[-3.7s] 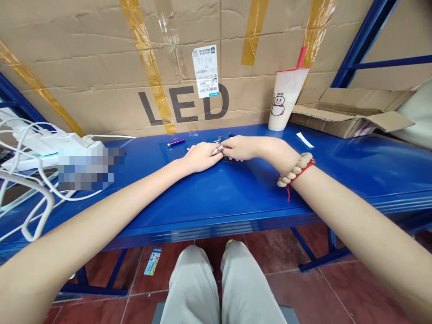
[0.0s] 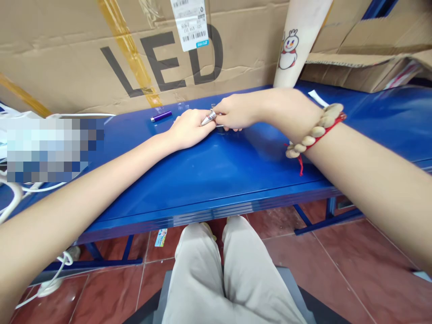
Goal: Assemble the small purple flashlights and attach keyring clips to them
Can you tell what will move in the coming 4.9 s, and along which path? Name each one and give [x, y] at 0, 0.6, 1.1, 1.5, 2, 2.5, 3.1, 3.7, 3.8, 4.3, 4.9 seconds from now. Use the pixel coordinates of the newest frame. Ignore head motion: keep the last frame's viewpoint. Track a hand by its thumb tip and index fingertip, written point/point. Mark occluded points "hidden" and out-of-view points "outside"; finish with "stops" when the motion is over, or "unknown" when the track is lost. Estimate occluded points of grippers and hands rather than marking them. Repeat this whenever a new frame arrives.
small purple flashlight with silver end: [209, 118] [201, 111] [197, 110] [199, 112] [203, 116] [208, 118] stops
metal keyring clip: [220, 126] [209, 121] [207, 116] [207, 117] [211, 124] [217, 126] stops
left hand: [213, 123]/[214, 129] [209, 111]/[207, 126] [207, 105]/[204, 122] [208, 108]/[207, 125] [208, 119]/[211, 129] [212, 122]/[214, 129] stops
right hand: [217, 117]/[224, 128] [207, 110]/[211, 124] [206, 108]/[210, 122] [206, 111]/[210, 126] [209, 116]/[215, 128] [214, 120]/[219, 131] [214, 121]/[219, 130] [212, 123]/[219, 130] [211, 123]/[218, 130] [214, 123]/[220, 129] [215, 122]/[219, 132]

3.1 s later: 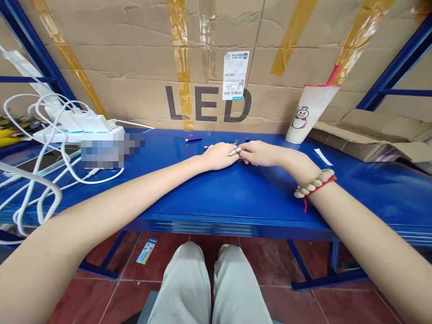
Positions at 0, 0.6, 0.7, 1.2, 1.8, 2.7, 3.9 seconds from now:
right hand: [239, 153]/[242, 162] [236, 154]/[240, 161] [235, 154]/[239, 161] [237, 154]/[240, 160] [240, 155]/[241, 163] [240, 158]/[241, 164] [240, 163]/[239, 162]

